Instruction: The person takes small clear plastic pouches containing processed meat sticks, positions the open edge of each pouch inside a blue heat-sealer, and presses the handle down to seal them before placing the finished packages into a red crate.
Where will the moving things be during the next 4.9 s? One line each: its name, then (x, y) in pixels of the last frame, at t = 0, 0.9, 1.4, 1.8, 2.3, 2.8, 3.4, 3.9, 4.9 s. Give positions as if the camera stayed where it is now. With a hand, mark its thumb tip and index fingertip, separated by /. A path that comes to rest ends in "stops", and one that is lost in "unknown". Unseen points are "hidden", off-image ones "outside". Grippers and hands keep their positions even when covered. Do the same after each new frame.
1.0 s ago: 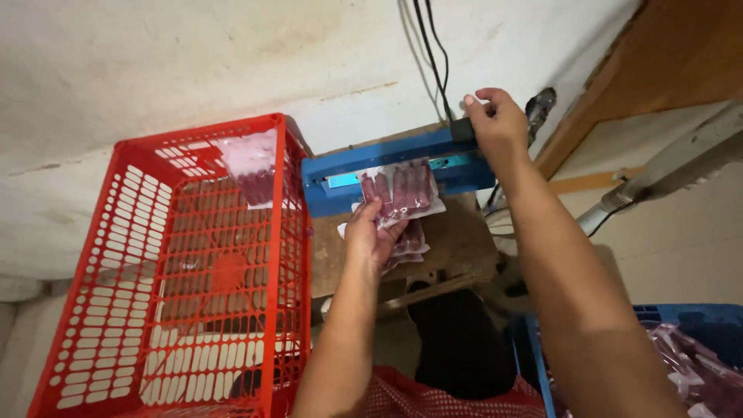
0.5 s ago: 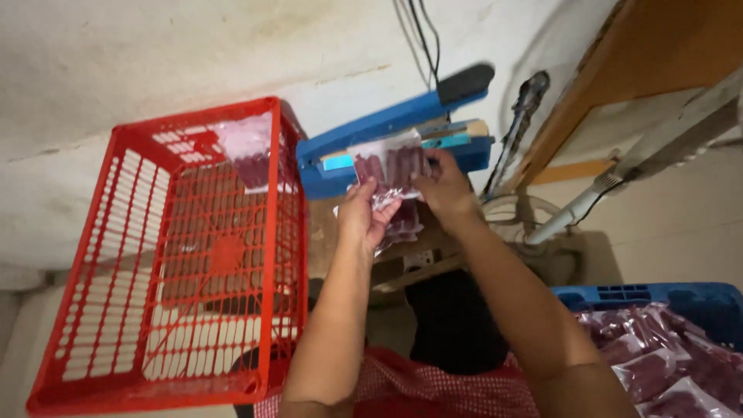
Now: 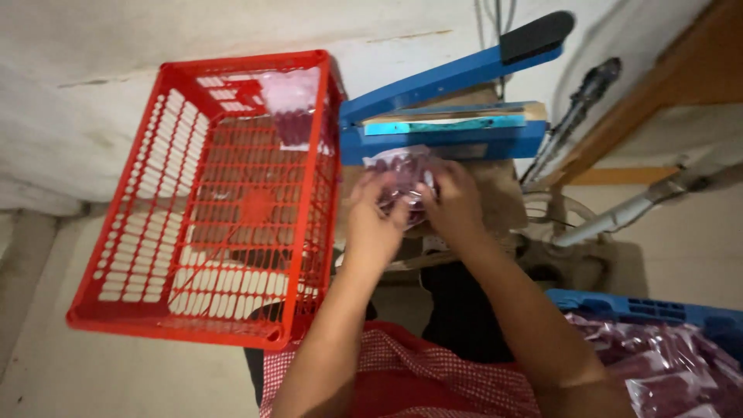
clear pouch of meat sticks: (293, 109) (296, 107) (285, 107) (351, 151) (387, 211) (397, 228) (450, 197) (440, 148) (436, 135)
left hand: (408, 200)/(393, 177) (291, 125)/(276, 115) (269, 110)/(258, 100) (324, 137)/(301, 121) (330, 192)/(314, 205) (333, 240)/(289, 207) (442, 219)/(433, 209) (426, 164)/(422, 174) (423, 142)/(420, 144)
right hand: (416, 184)/(426, 164) (449, 187)/(465, 170) (455, 189)/(465, 171) (408, 151)/(412, 135) (410, 166)/(408, 176) (446, 178)/(446, 178) (485, 159)/(484, 160) (470, 109)/(469, 115) (460, 129)/(472, 106)

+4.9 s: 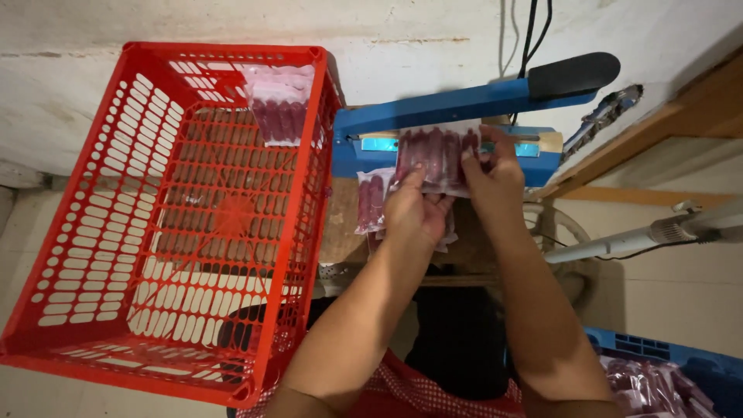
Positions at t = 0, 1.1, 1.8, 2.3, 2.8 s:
blue heat-sealer arm with black handle: (476, 101) (484, 100) (460, 124) (457, 121) (462, 114)
right hand: (464, 156)/(480, 131) (630, 29)/(668, 6) (567, 104)/(550, 65) (576, 93)/(570, 48) (580, 62)/(572, 19)

